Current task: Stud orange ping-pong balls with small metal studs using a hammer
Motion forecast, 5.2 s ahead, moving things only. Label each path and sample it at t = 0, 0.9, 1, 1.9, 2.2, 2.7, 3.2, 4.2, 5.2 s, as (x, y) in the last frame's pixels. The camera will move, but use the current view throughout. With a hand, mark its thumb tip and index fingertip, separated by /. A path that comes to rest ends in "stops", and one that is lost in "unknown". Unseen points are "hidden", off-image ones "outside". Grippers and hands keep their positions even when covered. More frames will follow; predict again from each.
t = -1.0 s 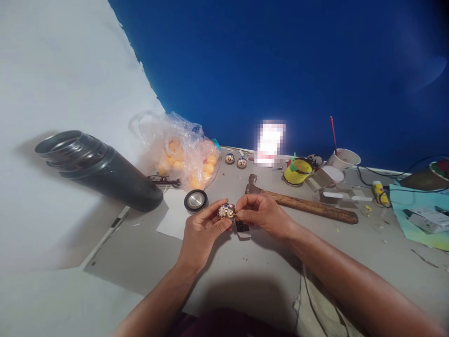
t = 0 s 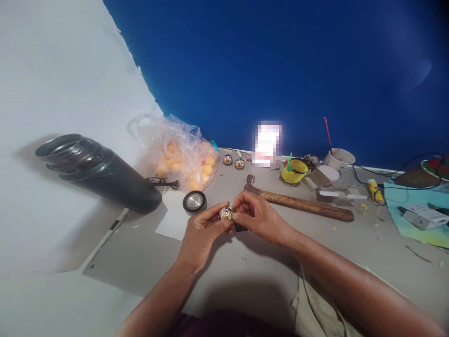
metal-studded ping-pong ball: (226, 214) (228, 218) (228, 218) (218, 201) (221, 199) (235, 175) (270, 169) (251, 180) (245, 190)
wooden-handled claw hammer: (297, 203) (298, 203) (298, 204) (279, 192) (282, 197) (301, 197) (293, 200) stops
left hand: (233, 221)/(229, 205) (229, 215)/(235, 208) (230, 215)/(234, 207) (227, 206)/(218, 191) (230, 205)/(219, 190) (234, 181)/(237, 163) (270, 176)/(276, 157) (256, 182)/(250, 172) (248, 193)/(239, 186)
right hand: (229, 216)/(236, 212) (263, 201)/(268, 195) (264, 200)/(268, 195) (258, 199)/(248, 199) (258, 198)/(254, 199) (264, 186)/(268, 185) (255, 191)/(260, 187) (248, 194)/(250, 175) (242, 202)/(240, 184)

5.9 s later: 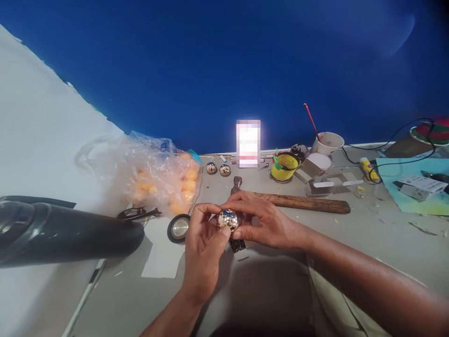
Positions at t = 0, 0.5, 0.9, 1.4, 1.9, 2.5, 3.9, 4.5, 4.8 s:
metal-studded ping-pong ball: (227, 221) (226, 224) (226, 225) (225, 227) (226, 225) (227, 220) (237, 227) stops
left hand: (229, 223)/(221, 215) (226, 224)/(220, 217) (229, 228)/(221, 218) (230, 228)/(223, 221) (232, 227)/(223, 220) (218, 214)/(222, 208) (228, 213)/(241, 226) (232, 220)/(234, 197) (228, 211)/(241, 209)
right hand: (230, 239)/(216, 213) (226, 236)/(216, 212) (228, 233)/(215, 213) (230, 231)/(213, 215) (225, 238)/(213, 215) (226, 239)/(219, 209) (223, 249)/(219, 223) (225, 240)/(221, 210) (226, 244)/(224, 220)

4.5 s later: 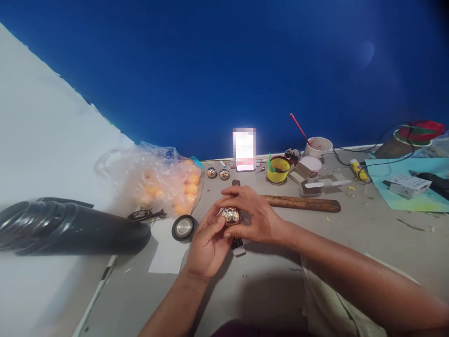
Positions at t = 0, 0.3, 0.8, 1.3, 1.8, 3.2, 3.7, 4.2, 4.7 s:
metal-studded ping-pong ball: (231, 216) (232, 219) (218, 207) (219, 210) (226, 207) (225, 208) (221, 209) (217, 207) (211, 192)
left hand: (227, 215)/(229, 196) (224, 208)/(235, 207) (214, 202)/(222, 195) (211, 200)/(222, 199) (218, 201)/(225, 199) (224, 210)/(220, 200) (226, 211)/(217, 204) (219, 202)/(219, 200) (214, 194)/(213, 183)
right hand: (222, 234)/(218, 207) (222, 236)/(221, 216) (244, 185)/(248, 197) (243, 194)/(248, 197) stops

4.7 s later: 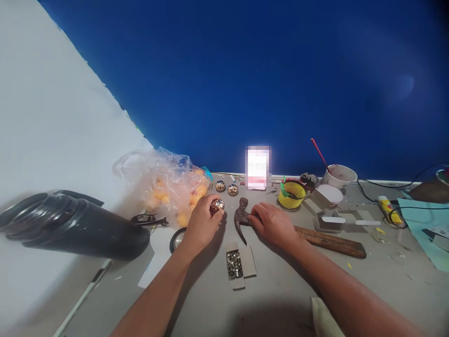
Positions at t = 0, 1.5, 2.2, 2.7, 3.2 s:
metal-studded ping-pong ball: (217, 207) (229, 214) (229, 209) (226, 196) (227, 194)
left hand: (220, 211)/(220, 198) (240, 277)/(238, 265) (227, 213)/(234, 212) (225, 198)/(228, 192) (224, 197)/(227, 189)

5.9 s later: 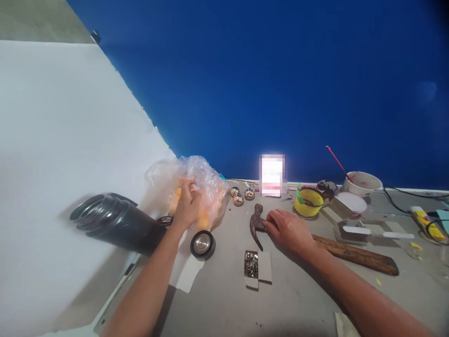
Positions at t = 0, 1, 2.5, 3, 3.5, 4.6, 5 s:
left hand: (197, 191)/(195, 182) (201, 185)/(197, 179) (235, 239)/(240, 228) (235, 239)/(243, 233) (252, 266)/(256, 276) (245, 256)/(251, 266) (240, 254)/(249, 260)

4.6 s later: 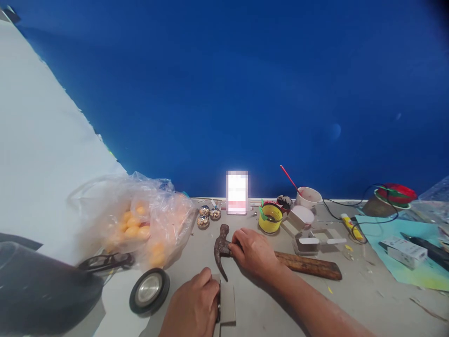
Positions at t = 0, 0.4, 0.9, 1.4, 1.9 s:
left hand: (208, 296)/(215, 308) (202, 295)/(213, 300) (198, 294)/(212, 297) (207, 299)/(220, 302) (214, 300)/(219, 307)

